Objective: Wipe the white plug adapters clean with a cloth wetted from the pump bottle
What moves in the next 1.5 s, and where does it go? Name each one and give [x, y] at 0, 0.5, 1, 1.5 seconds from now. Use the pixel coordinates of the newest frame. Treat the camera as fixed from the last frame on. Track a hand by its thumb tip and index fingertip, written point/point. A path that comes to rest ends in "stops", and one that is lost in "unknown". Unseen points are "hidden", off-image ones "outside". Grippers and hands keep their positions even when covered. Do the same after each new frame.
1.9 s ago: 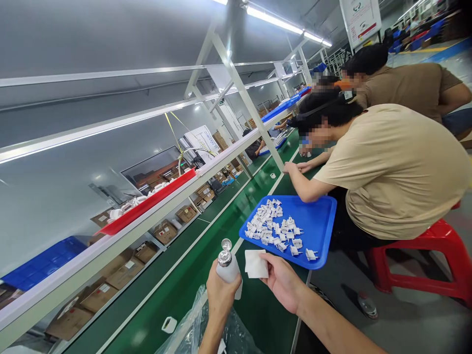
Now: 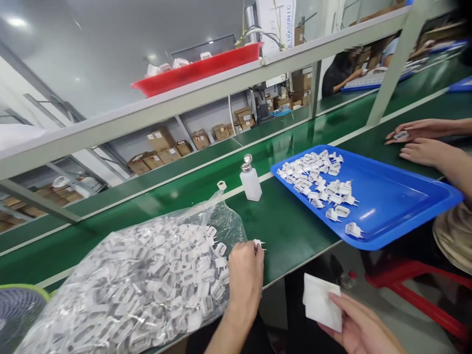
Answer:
folded white cloth: [322, 301] [314, 254] [268, 258] [262, 242]
white plug adapter: [257, 245] [268, 253] [272, 254] [263, 253]
left hand: [256, 244]/[260, 254] [261, 262]/[258, 244] [256, 258]/[267, 248] [254, 260]/[265, 247]
right hand: [328, 290]/[322, 289] [314, 260]/[310, 252] [275, 274]/[268, 245] [268, 246]/[258, 238]

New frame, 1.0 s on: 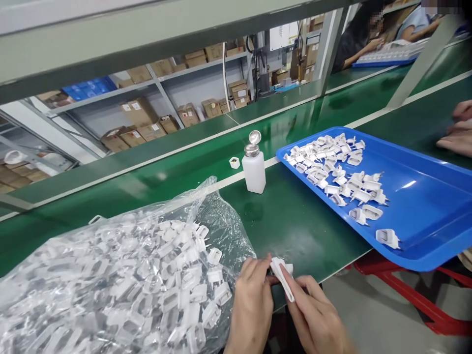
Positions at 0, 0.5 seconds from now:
folded white cloth: [282, 278] [271, 253]
white plug adapter: [283, 268] [271, 265]
right hand: [290, 298]/[285, 263] [282, 260]/[265, 245]

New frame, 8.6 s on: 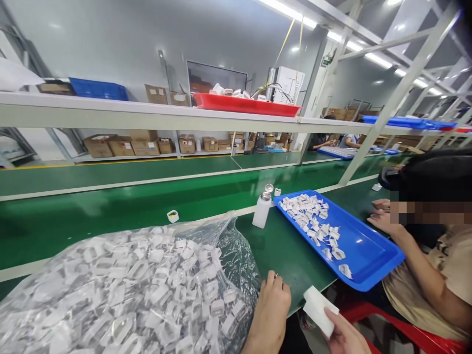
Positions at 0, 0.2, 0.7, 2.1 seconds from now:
folded white cloth: [320, 310] [320, 306] [289, 282] [309, 302]
white plug adapter: hidden [276, 278] [277, 280] [293, 289]
left hand: [278, 299]/[292, 296] [272, 295]/[287, 275] [273, 282]/[280, 276] [285, 291]/[293, 283]
right hand: [325, 306]/[320, 308] [321, 302]/[316, 299] [290, 293]/[285, 274] [312, 304]/[297, 298]

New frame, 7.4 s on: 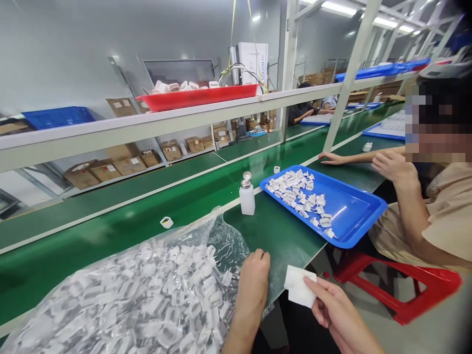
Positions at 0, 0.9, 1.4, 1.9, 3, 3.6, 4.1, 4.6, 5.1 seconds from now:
white pump bottle: [247, 198] [247, 198] [251, 191] [258, 179] [264, 172] [262, 172] [267, 188] [241, 194] [242, 195]
folded white cloth: [300, 286] [299, 247] [296, 223] [284, 205] [284, 202] [286, 202] [291, 203] [303, 217] [310, 254]
left hand: [255, 271]/[273, 266] [242, 209]/[235, 202] [253, 192]/[251, 185] [258, 188]/[274, 177] [267, 181]/[284, 172] [267, 182]/[285, 172] [268, 191]/[273, 182] [246, 187]/[239, 185] [257, 211]/[251, 200]
right hand: [303, 276]/[297, 289] [304, 244]/[301, 259] [300, 212]/[293, 216] [295, 194]/[287, 193] [301, 191]/[292, 189] [301, 191]/[292, 188] [304, 194]/[298, 192] [311, 213]/[309, 207] [313, 249]/[309, 245]

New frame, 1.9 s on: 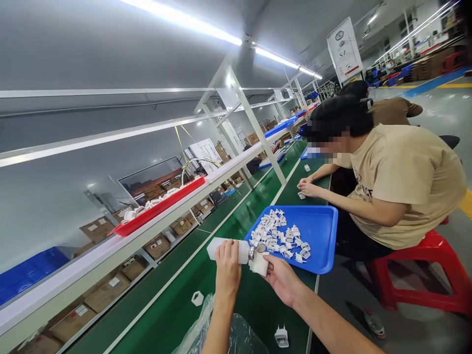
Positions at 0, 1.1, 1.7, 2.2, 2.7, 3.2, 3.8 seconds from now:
white pump bottle: [229, 251] [228, 245] [227, 245] [239, 255] [228, 268] stops
folded white cloth: [259, 264] [256, 262] [257, 262] [259, 261] [276, 267] [306, 304] [314, 314]
left hand: [231, 260]/[240, 243] [230, 252]/[241, 237] [231, 253]/[241, 237] [238, 259]/[238, 250] [227, 260]/[221, 261] [243, 282]/[234, 273] outside/[283, 333]
right hand: [262, 249]/[258, 249] [263, 245]/[258, 245] [262, 245]/[257, 245] [264, 247]/[261, 246] [279, 261]/[277, 255] [304, 298]/[301, 293] [315, 324]/[309, 311]

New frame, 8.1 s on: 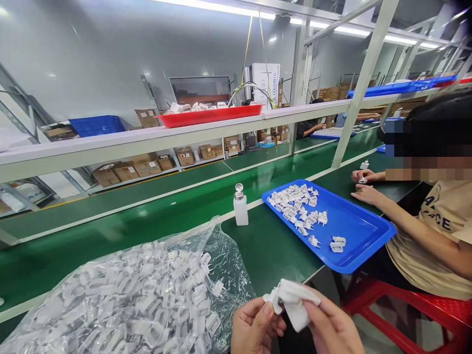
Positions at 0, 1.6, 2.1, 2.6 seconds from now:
folded white cloth: [296, 302] hidden [301, 293] [308, 278]
white plug adapter: [218, 289] [218, 289] [225, 281] [267, 270]
left hand: [273, 303]/[280, 307] [260, 279]/[266, 261] [224, 281]/[232, 292] [263, 281]/[261, 258]

